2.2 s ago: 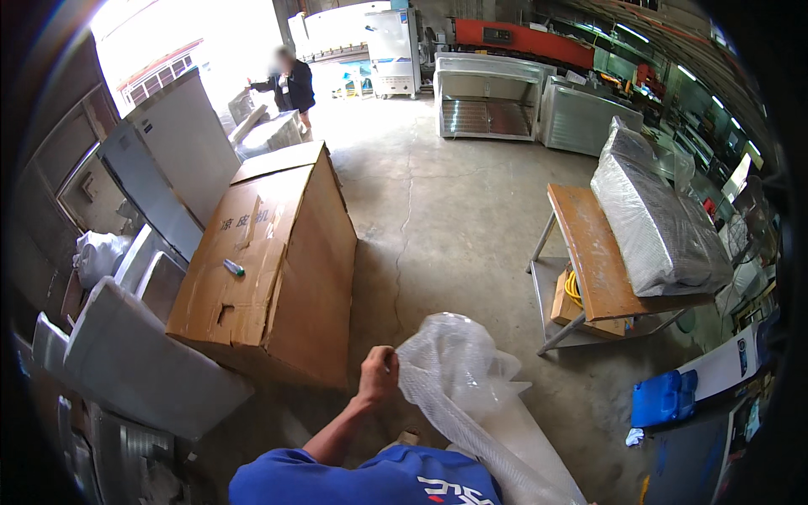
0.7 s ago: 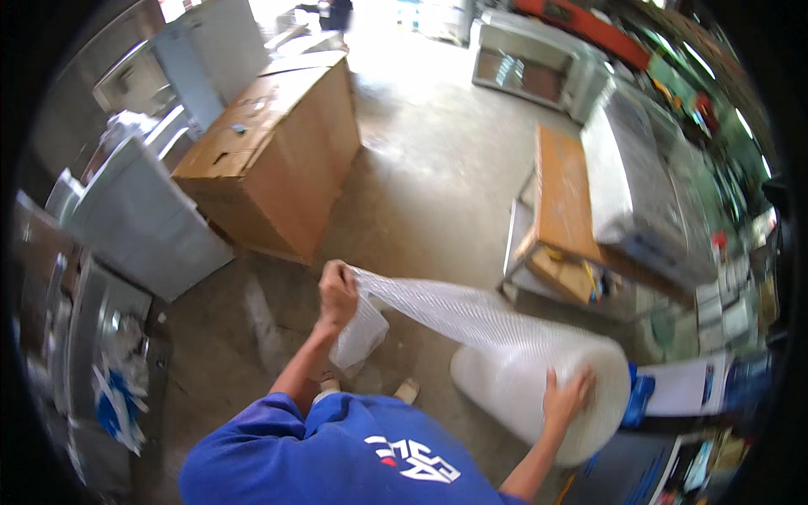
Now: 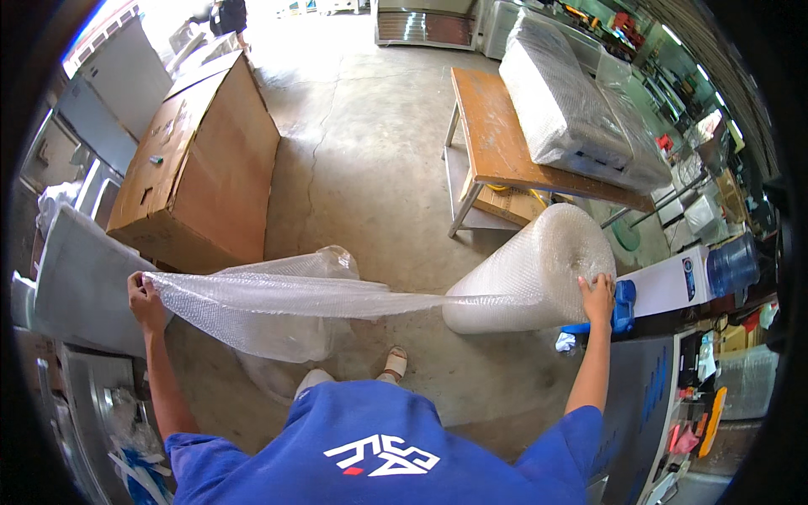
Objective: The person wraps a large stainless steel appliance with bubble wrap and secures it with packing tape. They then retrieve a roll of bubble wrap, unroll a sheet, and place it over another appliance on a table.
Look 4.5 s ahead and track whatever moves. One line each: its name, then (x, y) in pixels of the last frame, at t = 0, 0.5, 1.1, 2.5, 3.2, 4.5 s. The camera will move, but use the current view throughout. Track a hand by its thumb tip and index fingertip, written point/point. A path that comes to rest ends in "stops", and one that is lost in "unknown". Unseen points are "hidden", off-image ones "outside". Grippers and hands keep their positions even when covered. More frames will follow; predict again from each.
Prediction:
roll of bubble wrap: (533, 275) (492, 300) stops
sheet of bubble wrap: (271, 307) (257, 311) (247, 346) (263, 365) (248, 369) (250, 367)
left hand: (143, 279)/(143, 276) (197, 298)/(193, 289) (193, 336)/(199, 333) (128, 325)/(129, 318) (100, 327)/(100, 320) (91, 370)/(90, 367)
right hand: (579, 281)/(593, 281) (486, 321)/(492, 321) (211, 353)/(221, 335) (369, 438)/(372, 433) (417, 422)/(418, 416) (507, 272)/(508, 241)

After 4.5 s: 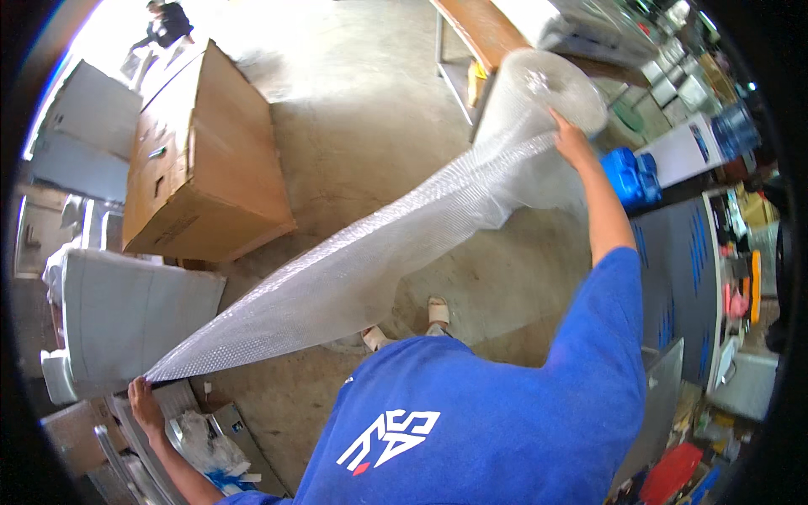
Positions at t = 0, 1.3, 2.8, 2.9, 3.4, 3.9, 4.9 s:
roll of bubble wrap: (537, 120) (537, 120) (537, 120) (537, 120) (512, 147) (511, 149) (555, 169)
sheet of bubble wrap: (347, 278) (352, 255) (353, 278) (356, 280) (350, 284) (347, 300) (352, 359)
left hand: (145, 384)/(143, 382) (169, 405)/(168, 401) (171, 447)/(167, 445) (176, 450)/(172, 448) (189, 462)/(184, 462) (195, 473)/(191, 473) outside/(193, 504)
right hand: (558, 137)/(551, 108) (553, 144)/(550, 137) (536, 124)/(535, 125) (532, 123)/(530, 125) (514, 125)/(514, 123) (518, 124)/(516, 118) (580, 167)/(584, 166)

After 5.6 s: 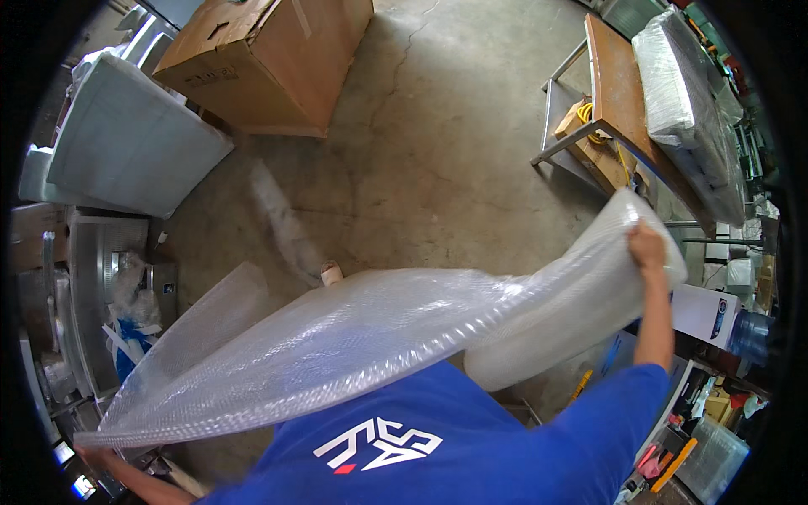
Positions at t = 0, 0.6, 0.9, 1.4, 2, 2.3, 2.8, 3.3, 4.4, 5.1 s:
roll of bubble wrap: (581, 309) (543, 302) (537, 257) (496, 271) stops
sheet of bubble wrap: (341, 347) (357, 336) (341, 247) (409, 202) (454, 247) (407, 183) (308, 272) (281, 272) (382, 248) (382, 248)
right hand: (635, 229)/(639, 231) (585, 219)/(591, 212) (547, 261)/(550, 261) (369, 288)/(356, 289) (332, 248)/(333, 228) (334, 337)/(338, 328) (268, 396)/(276, 399) (221, 372)/(222, 374) (202, 311)/(205, 316) (194, 308)/(195, 308)

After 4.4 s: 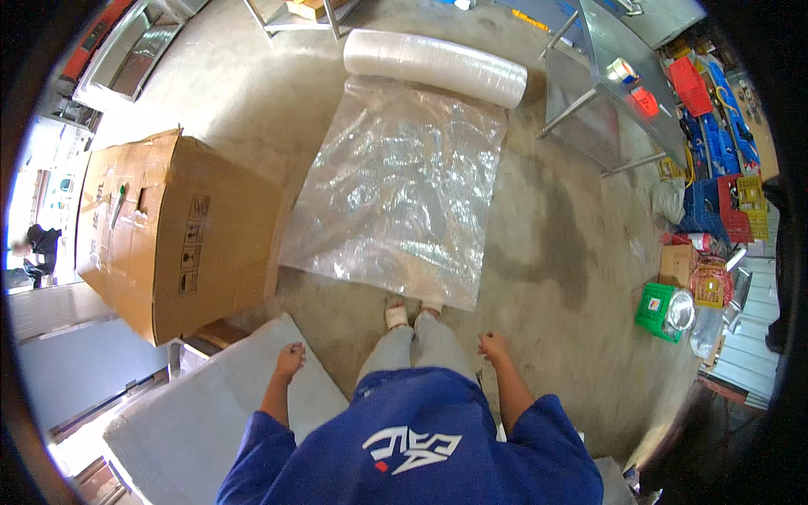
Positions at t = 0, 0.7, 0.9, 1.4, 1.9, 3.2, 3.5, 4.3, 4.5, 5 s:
green-handled utility knife: (119, 205) (119, 205) (119, 205) (119, 205) (119, 205) (131, 125) (332, 52) (381, 77) (379, 67) (352, 86)
left hand: (302, 345)/(302, 343) (322, 378)/(321, 376) (315, 377)/(314, 373) (340, 355)/(339, 352) (145, 212)/(133, 204) (130, 132)/(124, 133) (332, 62)/(328, 65) (367, 100)/(352, 97) stops
right hand: (478, 334)/(483, 337) (474, 342)/(474, 346) (473, 324)/(475, 326) (463, 303)/(465, 305) (449, 229)/(452, 232) (477, 123)/(472, 132) (386, 66)/(374, 80) (385, 82)/(393, 84) (382, 74)/(389, 75) (356, 92)/(350, 88)

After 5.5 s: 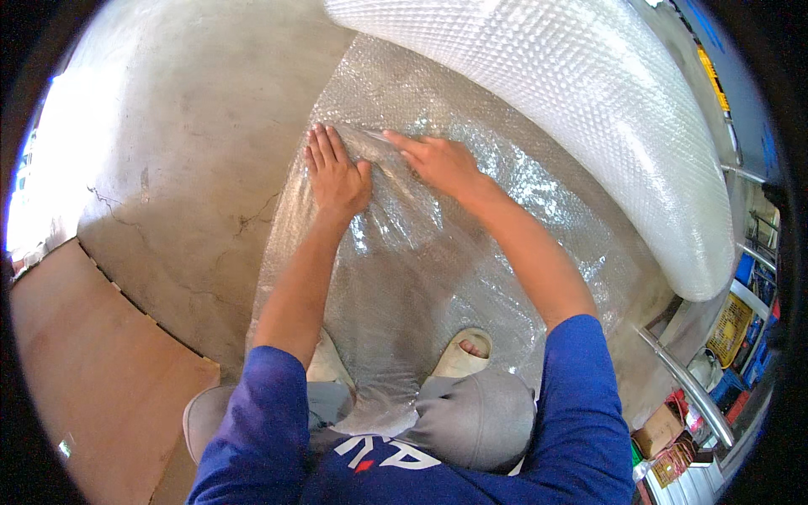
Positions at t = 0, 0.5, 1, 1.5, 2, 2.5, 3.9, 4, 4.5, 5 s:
sheet of bubble wrap: (417, 278) (417, 278) (417, 278) (417, 278) (417, 278) (417, 278) (443, 316) (460, 322) (476, 314) (450, 356)
green-handled utility knife: (381, 138) (526, 205) (589, 261) (618, 299) (646, 343) (578, 253) (598, 495) outside outside (704, 483)
left hand: (364, 160)/(330, 127) (356, 156)/(325, 125) (341, 151)/(315, 122) unknown
right hand: (407, 157)/(391, 135) (532, 225)/(521, 203) (587, 275)/(582, 255) (616, 307)/(613, 291) (639, 347)/(640, 335) (581, 263)/(588, 247) (587, 481)/(583, 461) outside/(611, 481) outside (692, 466)/(690, 459)

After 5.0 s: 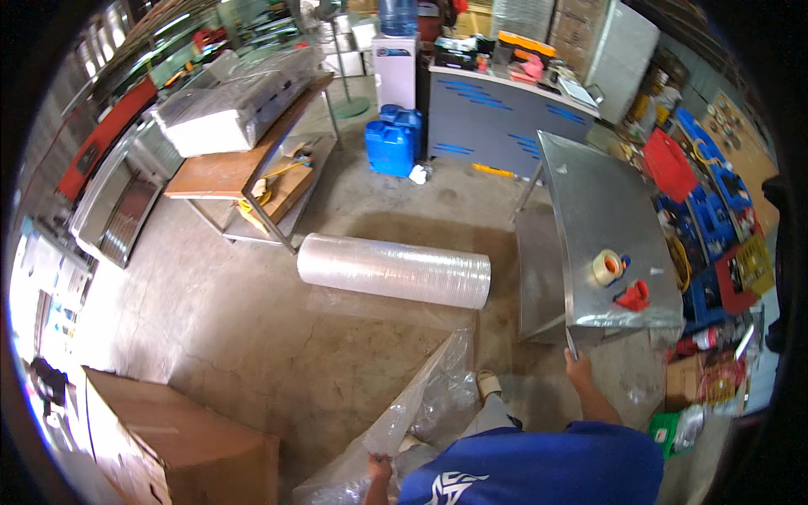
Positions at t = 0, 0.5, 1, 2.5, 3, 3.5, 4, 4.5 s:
sheet of bubble wrap: (410, 423) (424, 404) (434, 385) (351, 66) (267, 65) (237, 40) (256, 71) (284, 47)
green-handled utility knife: (572, 346) (573, 293) (580, 295) hidden hidden hidden hidden hidden
left hand: (384, 453)/(373, 450) (384, 460)/(369, 463) outside (149, 9)/(120, 20) (135, 43)/(121, 45) (213, 5)/outside (271, 63)/(264, 55) (304, 44)/(301, 37)
right hand: (564, 353)/(570, 355) (573, 303)/(579, 300) (562, 292)/(568, 284) (478, 118)/(479, 122) (389, 114)/(389, 118) (354, 103)/(355, 107) (340, 99)/(339, 106) (331, 82)/(325, 92)

